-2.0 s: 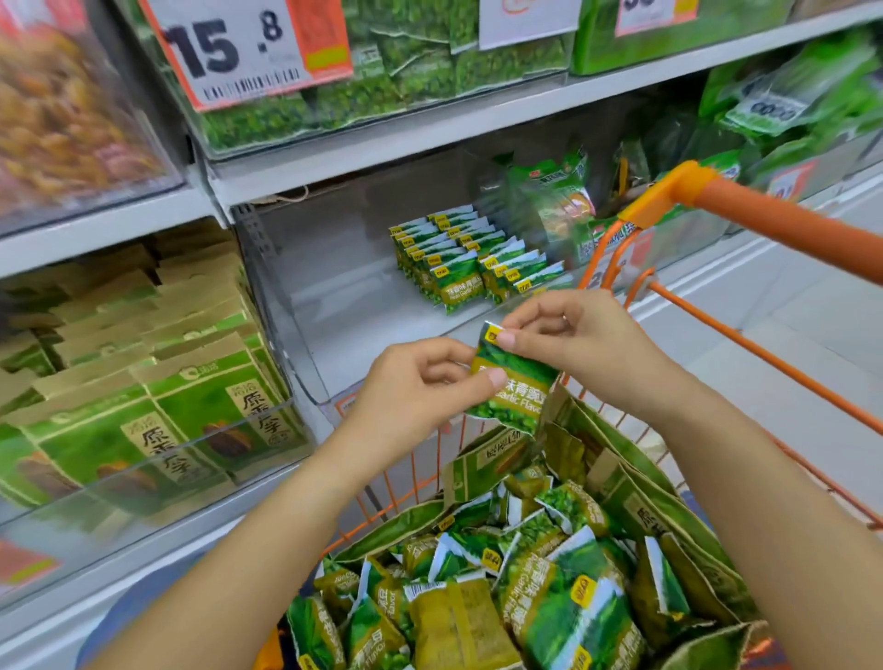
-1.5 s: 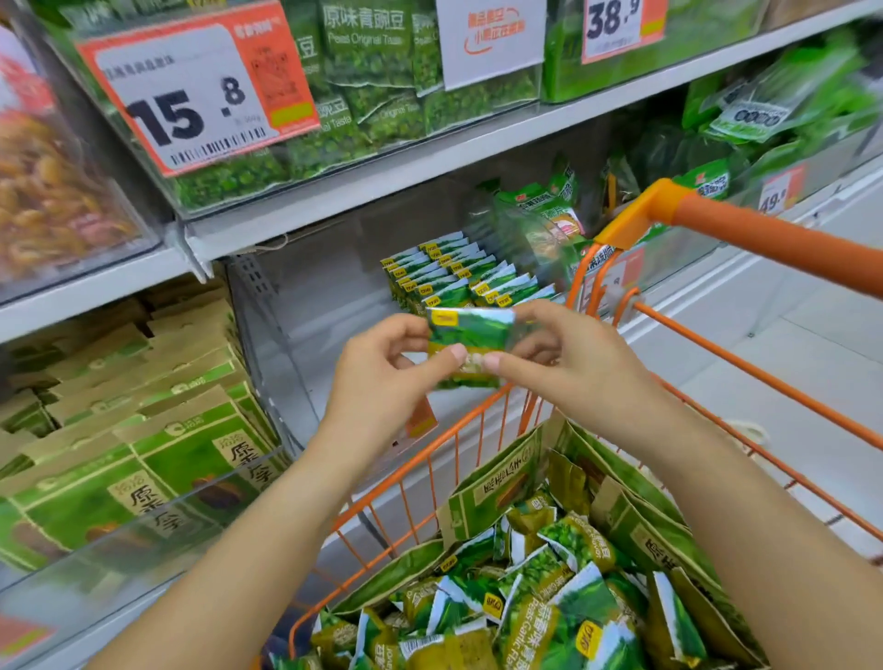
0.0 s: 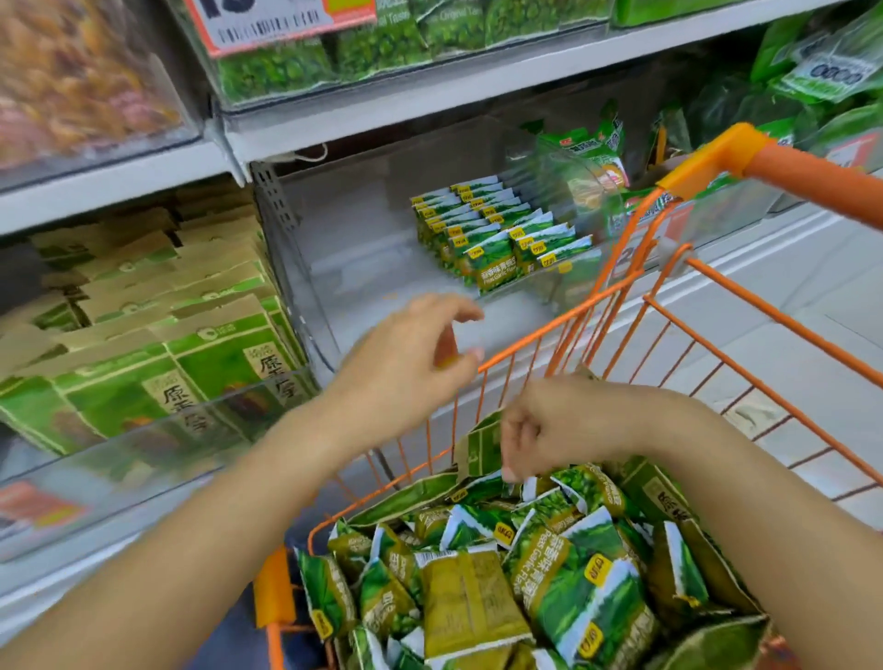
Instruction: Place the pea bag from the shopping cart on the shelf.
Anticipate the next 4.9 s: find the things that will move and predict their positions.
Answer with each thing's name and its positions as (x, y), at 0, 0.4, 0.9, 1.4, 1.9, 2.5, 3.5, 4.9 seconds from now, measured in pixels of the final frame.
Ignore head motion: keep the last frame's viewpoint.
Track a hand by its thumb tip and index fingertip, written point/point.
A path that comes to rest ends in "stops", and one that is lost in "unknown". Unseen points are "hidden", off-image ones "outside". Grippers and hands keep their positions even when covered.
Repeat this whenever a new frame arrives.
green pea bag: hidden hidden (473, 437) (452, 349) (482, 252) (499, 261) (495, 271) (495, 271)
green pea bag: hidden hidden hidden hidden hidden hidden (535, 418) (457, 239)
left hand: (483, 352)/(484, 318) (459, 394)/(465, 359) (436, 355)/(444, 346) (434, 352)/(429, 369) (477, 258)/(455, 275) (499, 277)/(467, 288) (496, 396)/(485, 359) (457, 251)/(452, 227)
right hand: (496, 471)/(508, 468) (462, 658)/(429, 563) (467, 452)/(446, 424) (469, 380)/(484, 369) (530, 312)/(522, 300) (519, 318)/(513, 306) (498, 385)/(517, 397) (546, 306)/(536, 304)

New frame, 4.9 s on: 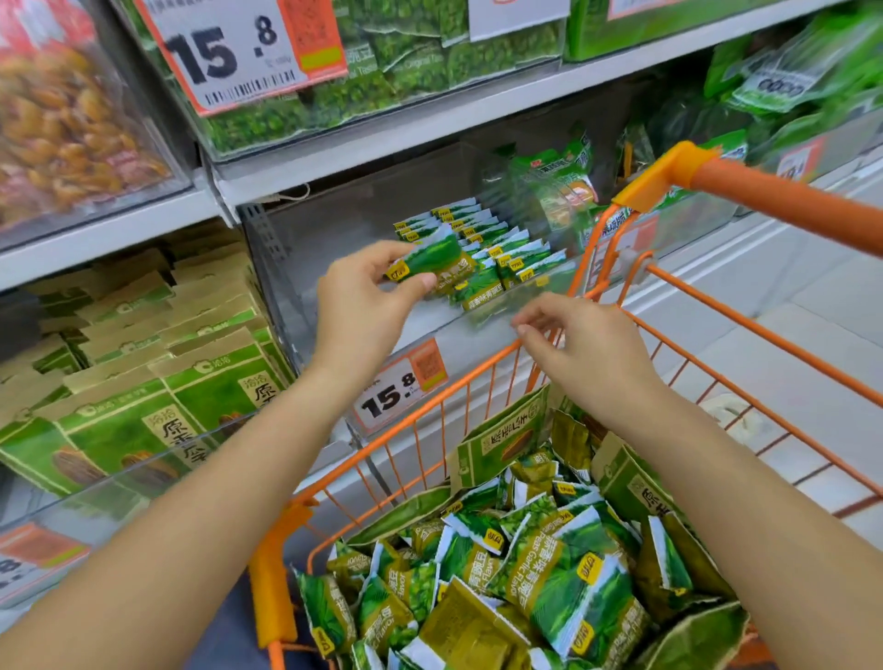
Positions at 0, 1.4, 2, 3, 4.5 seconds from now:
green pea bag: (433, 264) (487, 294) (487, 294) (487, 294) hidden
green pea bag: (552, 564) (552, 564) (508, 509) (462, 338) (485, 317)
left hand: (434, 276)/(428, 253) (457, 427)/(465, 427) (485, 454)/(492, 407) (453, 339)/(461, 320) (453, 435)/(462, 405)
right hand: (521, 321)/(512, 320) (493, 545)/(511, 525) (499, 470)/(476, 453) (477, 333)/(472, 300) (517, 564)/(498, 523)

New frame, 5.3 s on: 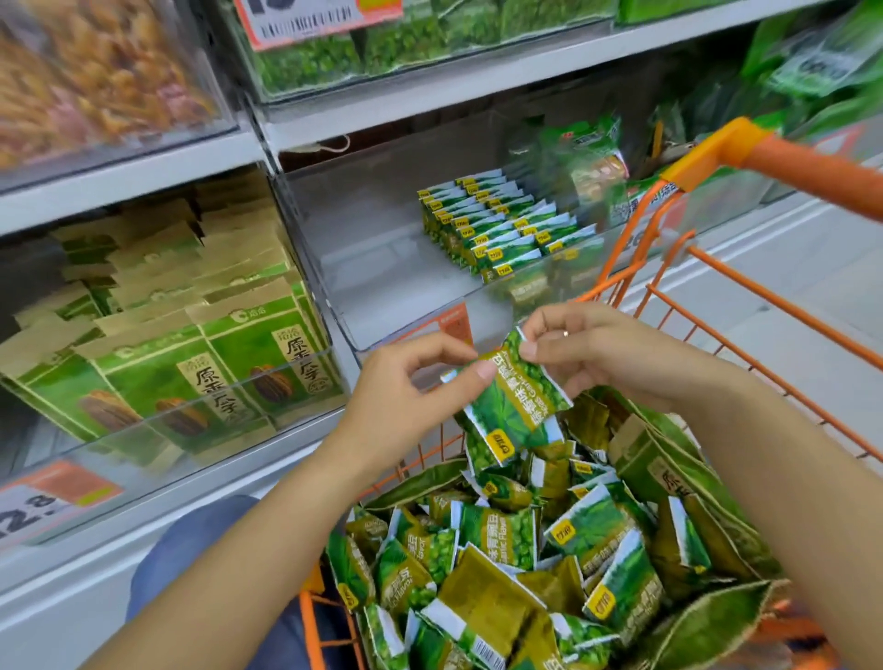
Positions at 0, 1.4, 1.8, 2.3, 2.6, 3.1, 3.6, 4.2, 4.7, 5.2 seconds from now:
green pea bag: (508, 397) (540, 280) (538, 278) (535, 283) (534, 281) (537, 276) (529, 280) (529, 280) (529, 280) hidden
green pea bag: hidden hidden hidden hidden hidden hidden hidden hidden (547, 401) (527, 217)
left hand: (499, 364)/(487, 370) (542, 285)/(521, 270) (537, 266)/(527, 274) (541, 273)/(509, 277) (533, 260)/(515, 271) (543, 292)/(507, 258) (534, 239)/(521, 235) (530, 494)/(533, 466) (551, 401)/(542, 397) (515, 237)/(503, 225)
right hand: (515, 354)/(528, 355) (540, 318)/(532, 297) (534, 319)/(528, 295) (535, 318)/(528, 296) (535, 319)/(529, 295) (534, 322)/(529, 296) (544, 312)/(534, 297) (583, 532)/(571, 510) (533, 381)/(529, 355) (546, 310)/(554, 258)

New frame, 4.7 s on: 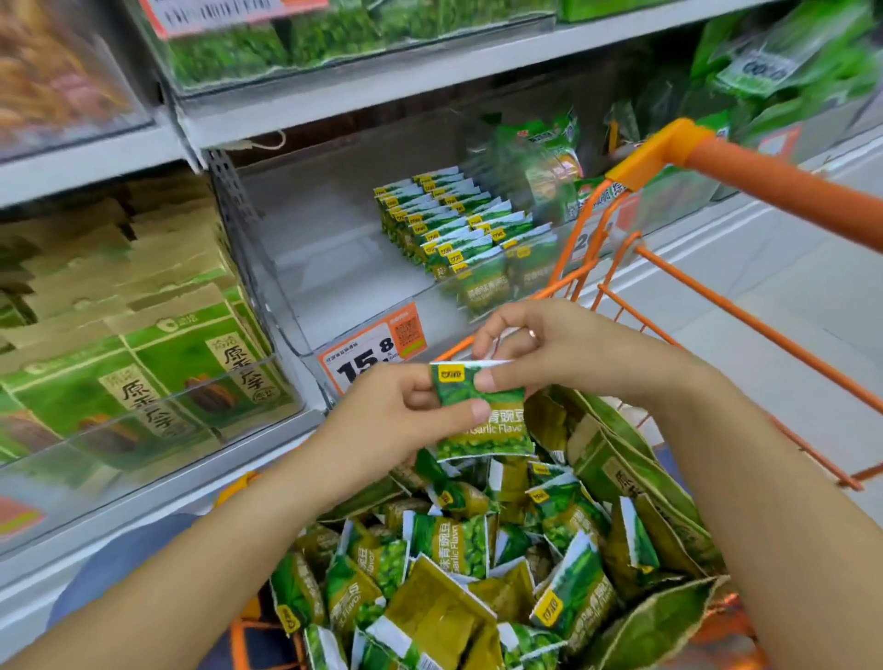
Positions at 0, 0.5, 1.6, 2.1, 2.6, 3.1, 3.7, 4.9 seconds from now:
green pea bag: (480, 409) (444, 229) (490, 286) stops
green pea bag: (419, 457) (419, 457) (419, 457) (419, 457) (419, 457) (419, 457) (419, 457) (405, 382)
left hand: (491, 407)/(487, 402) (455, 240)/(443, 227) (491, 279)/(473, 282) (486, 285)/(480, 287) (440, 233)/(427, 283) (435, 216)/(416, 254) (375, 190)/(423, 202) (415, 374)/(407, 356)
right hand: (476, 386)/(473, 360) (491, 313)/(500, 260) (484, 329)/(475, 296) (476, 334)/(470, 299) (476, 344)/(469, 304) (474, 361)/(469, 308) (481, 370)/(478, 317) (423, 338)/(423, 341)

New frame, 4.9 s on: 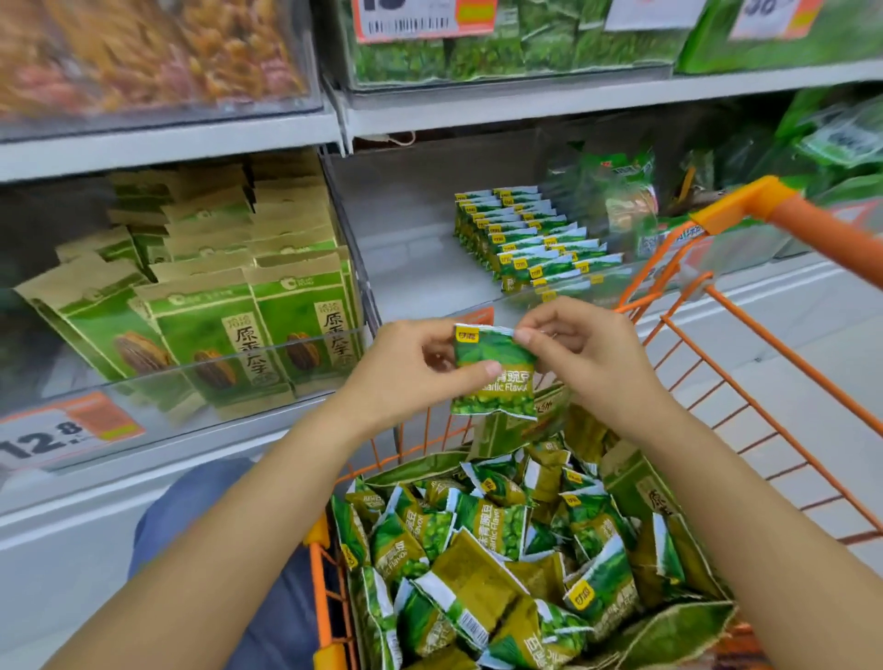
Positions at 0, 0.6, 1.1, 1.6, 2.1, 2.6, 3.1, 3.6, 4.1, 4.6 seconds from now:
green pea bag: (494, 370) (463, 205) (434, 219) (441, 215) stops
green pea bag: (499, 488) (499, 488) (499, 488) (499, 488) (477, 490) (512, 332) (473, 293) (494, 300) (466, 228) (434, 230)
left hand: (506, 364)/(495, 348) (452, 210)/(449, 210) (427, 219)/(412, 225) (513, 234)/(521, 221) (483, 328)/(494, 307) (494, 302)/(488, 260) (483, 270)/(491, 295) (490, 308)/(483, 282) (474, 230)/(461, 228) (431, 222)/(417, 223)
right hand: (512, 334)/(516, 336) (519, 264)/(521, 258) (530, 268)/(522, 282) (542, 247)/(544, 259) (488, 491)/(446, 440) (493, 331)/(494, 331) (490, 319)/(481, 298) (523, 305)/(506, 306) (538, 311)/(535, 300) (547, 319)/(542, 344)

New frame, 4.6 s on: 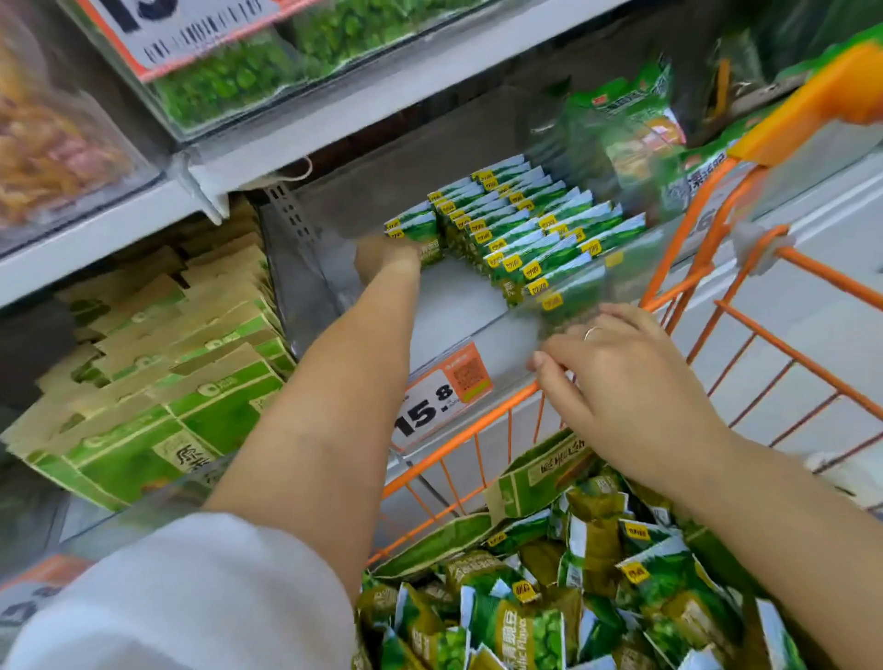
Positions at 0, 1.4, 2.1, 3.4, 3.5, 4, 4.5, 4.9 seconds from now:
green pea bag: (417, 242) (393, 265) (393, 265) hidden hidden hidden hidden hidden
green pea bag: hidden hidden (538, 400) (431, 250) (420, 238) (426, 243) (440, 247) (405, 265)
left hand: (407, 236)/(395, 240) (487, 386)/(510, 372) (492, 406)/(522, 332) (407, 252)/(418, 248) (389, 238)/(393, 239) (403, 236)/(398, 240) (419, 205)/(407, 201) (505, 395)/(519, 363)
right hand: (544, 347)/(553, 371) (585, 550)/(567, 509) (550, 347)/(555, 354) (545, 348)/(542, 332) (546, 352)/(542, 344) (554, 350)/(560, 369) (526, 355)/(536, 361) (499, 571)/(545, 548)

